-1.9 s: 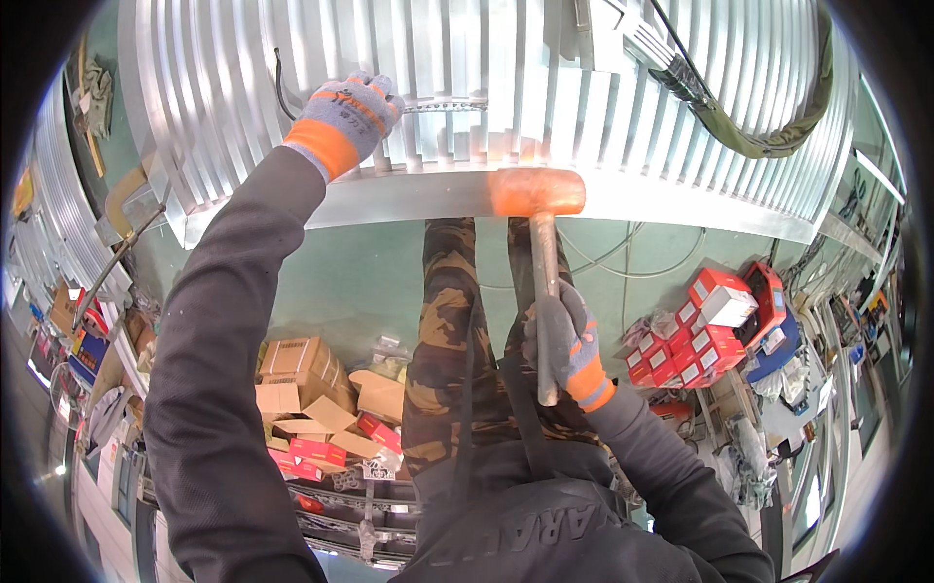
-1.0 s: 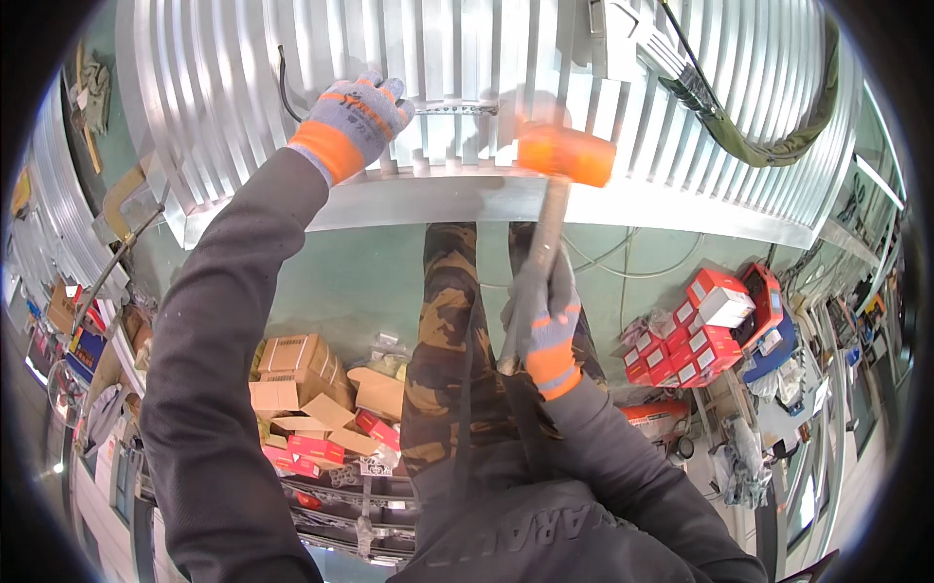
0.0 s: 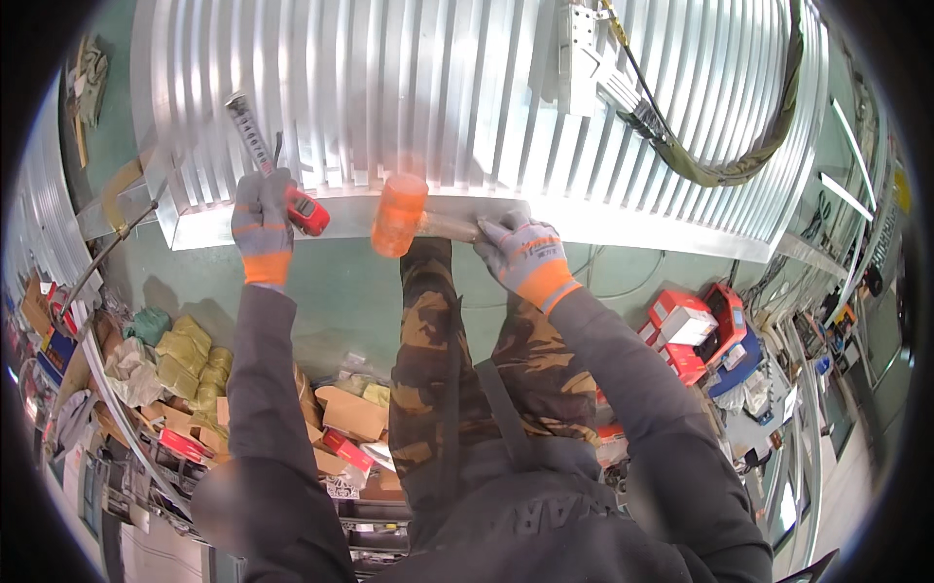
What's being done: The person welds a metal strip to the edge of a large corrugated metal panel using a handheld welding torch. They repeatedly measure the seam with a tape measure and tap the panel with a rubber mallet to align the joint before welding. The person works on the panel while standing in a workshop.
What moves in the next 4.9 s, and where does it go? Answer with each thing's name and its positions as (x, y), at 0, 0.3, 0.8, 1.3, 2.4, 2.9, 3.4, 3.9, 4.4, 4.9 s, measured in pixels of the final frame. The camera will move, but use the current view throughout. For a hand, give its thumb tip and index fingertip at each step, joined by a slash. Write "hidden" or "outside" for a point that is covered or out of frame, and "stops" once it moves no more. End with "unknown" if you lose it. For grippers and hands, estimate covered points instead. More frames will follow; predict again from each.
orange rubber mallet: (423, 222) (371, 216) stops
red tape measure: (302, 210) (364, 290) (478, 260) (426, 253) (428, 250) (429, 250) (427, 250) (421, 248) (413, 260) (468, 173)
silver welding torch with hose: (584, 67) (584, 67) (592, 57) (606, 169) (578, 155) (576, 156) (586, 154) (663, 104) (620, 66) (608, 88)
left hand: (273, 178)/(279, 177) (339, 252)/(347, 254) (438, 240)/(439, 237) (381, 227)/(381, 226) (386, 219)/(387, 223) (386, 219)/(387, 223) (385, 218)/(387, 221) (378, 219)/(377, 219) (377, 231)/(379, 232) (439, 187)/(444, 180)
right hand: (483, 249)/(483, 220) (584, 152)/(610, 102) (608, 98)/(596, 57) (671, 175)/(624, 165) (630, 169)/(600, 152) (627, 167)/(601, 158) (641, 171)/(607, 154) (682, 153)/(680, 113) (633, 103)/(619, 79) (617, 184)/(623, 152)

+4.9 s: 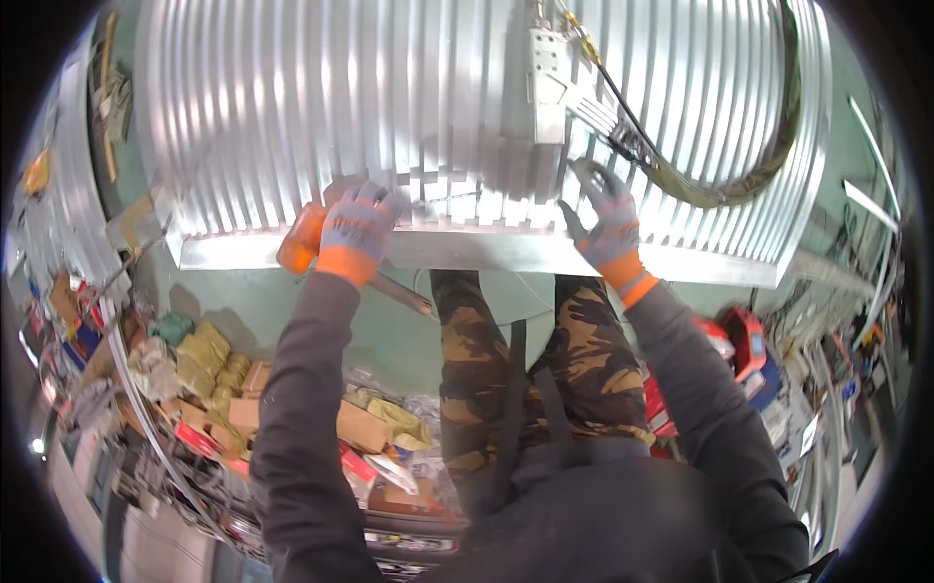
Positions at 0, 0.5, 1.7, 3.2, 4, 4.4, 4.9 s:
orange rubber mallet: (309, 245) (351, 263) (578, 252) (518, 257) (544, 242) (553, 242) (518, 245)
red tape measure: (409, 206) (409, 177) (375, 218) stops
left hand: (381, 220)/(386, 213) (374, 196)/(390, 183) (381, 192)/(390, 184) (377, 193)/(387, 186) stops
right hand: (560, 209)/(562, 173) (387, 297)/(395, 262) (534, 313)/(569, 286) (510, 342)/(531, 297) (523, 319)/(552, 283) (533, 316)/(565, 280) (508, 326)/(536, 289)

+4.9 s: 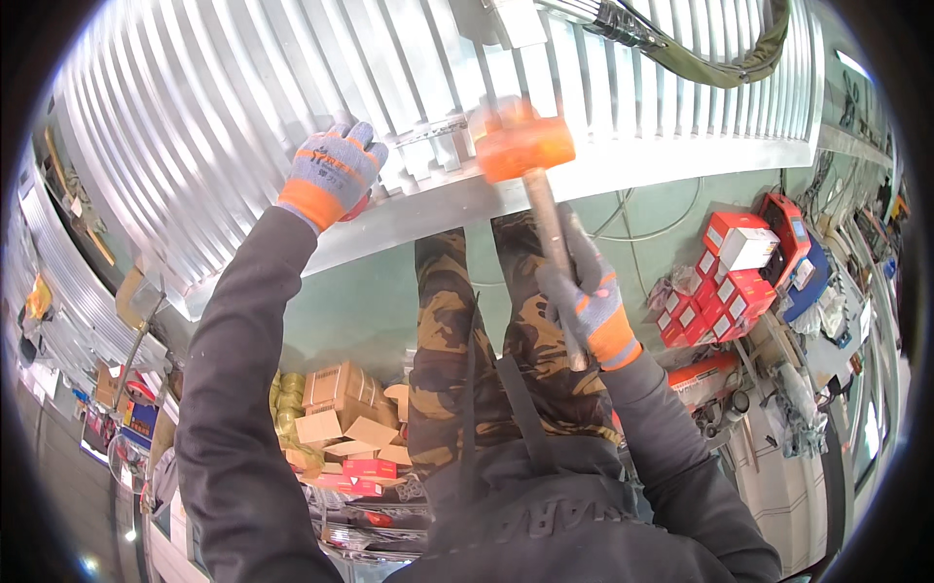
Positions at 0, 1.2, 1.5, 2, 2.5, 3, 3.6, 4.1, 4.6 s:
orange rubber mallet: (533, 175) (372, 211) stops
red tape measure: (358, 206) (587, 303) (649, 248) (610, 203) (607, 197) (608, 199) (607, 200) (606, 205) (550, 256)
silver welding torch with hose: (522, 15) outside outside (606, 66) (574, 71) (574, 73) (583, 79) (651, 56) outside
left hand: (353, 176)/(362, 160) (549, 281)/(554, 276) (610, 229)/(613, 228) (582, 197)/(583, 193) (591, 195)/(572, 187) (592, 193)/(587, 191) (584, 195)/(573, 184) (583, 197)/(579, 194) (523, 241)/(518, 236)
right hand: (548, 274)/(568, 222) (567, 31)/outside (591, 12)/outside (686, 93)/(637, 64) (636, 73)/(600, 67) (635, 77)/(598, 74) (645, 95)/(602, 80) (717, 92)/(675, 62) (670, 39)/(650, 9)

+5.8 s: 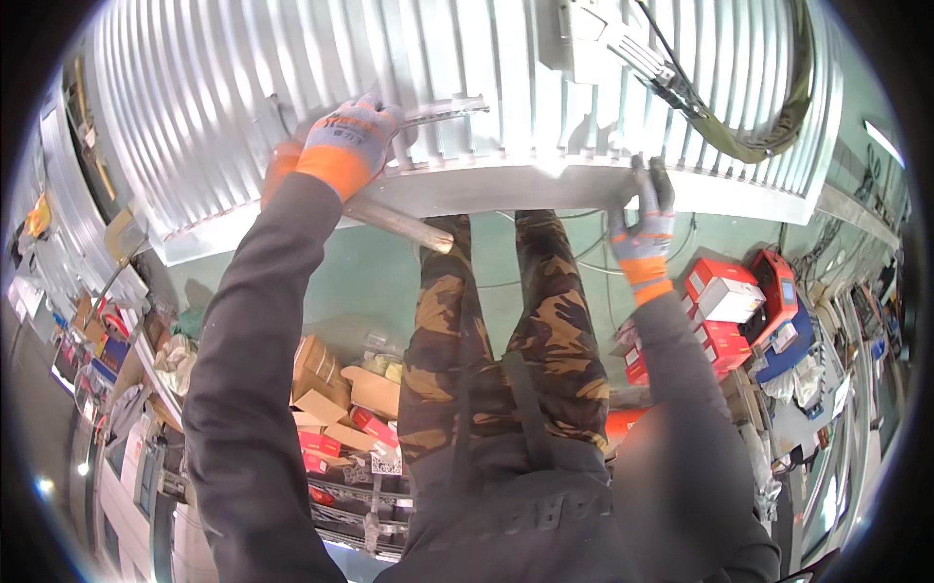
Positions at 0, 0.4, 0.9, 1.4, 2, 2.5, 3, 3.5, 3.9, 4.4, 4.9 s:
red tape measure: (409, 117) (430, 119) (429, 119) (425, 118) (390, 155) (409, 334) (399, 408) (328, 387) (315, 339) (439, 325) (596, 287)
left hand: (371, 141)/(389, 121) (385, 143)/(402, 120) (394, 135)/(404, 122) (384, 132)/(401, 119) (381, 118)/(380, 113) (375, 319)/(380, 303) (363, 395)/(399, 395) (378, 383)/(395, 391) (354, 339)/(359, 339) (415, 298)/(413, 287) (557, 274)/(541, 266)
right hand: (619, 196)/(637, 153) (603, 200)/(618, 157) (598, 196)/(615, 158) (592, 197)/(610, 157) (591, 205)/(610, 169) (608, 252)/(620, 228) (624, 271)/(630, 257) (646, 284)/(649, 267) (647, 284)/(652, 267) (702, 216)/(703, 194) (794, 175)/(792, 149)

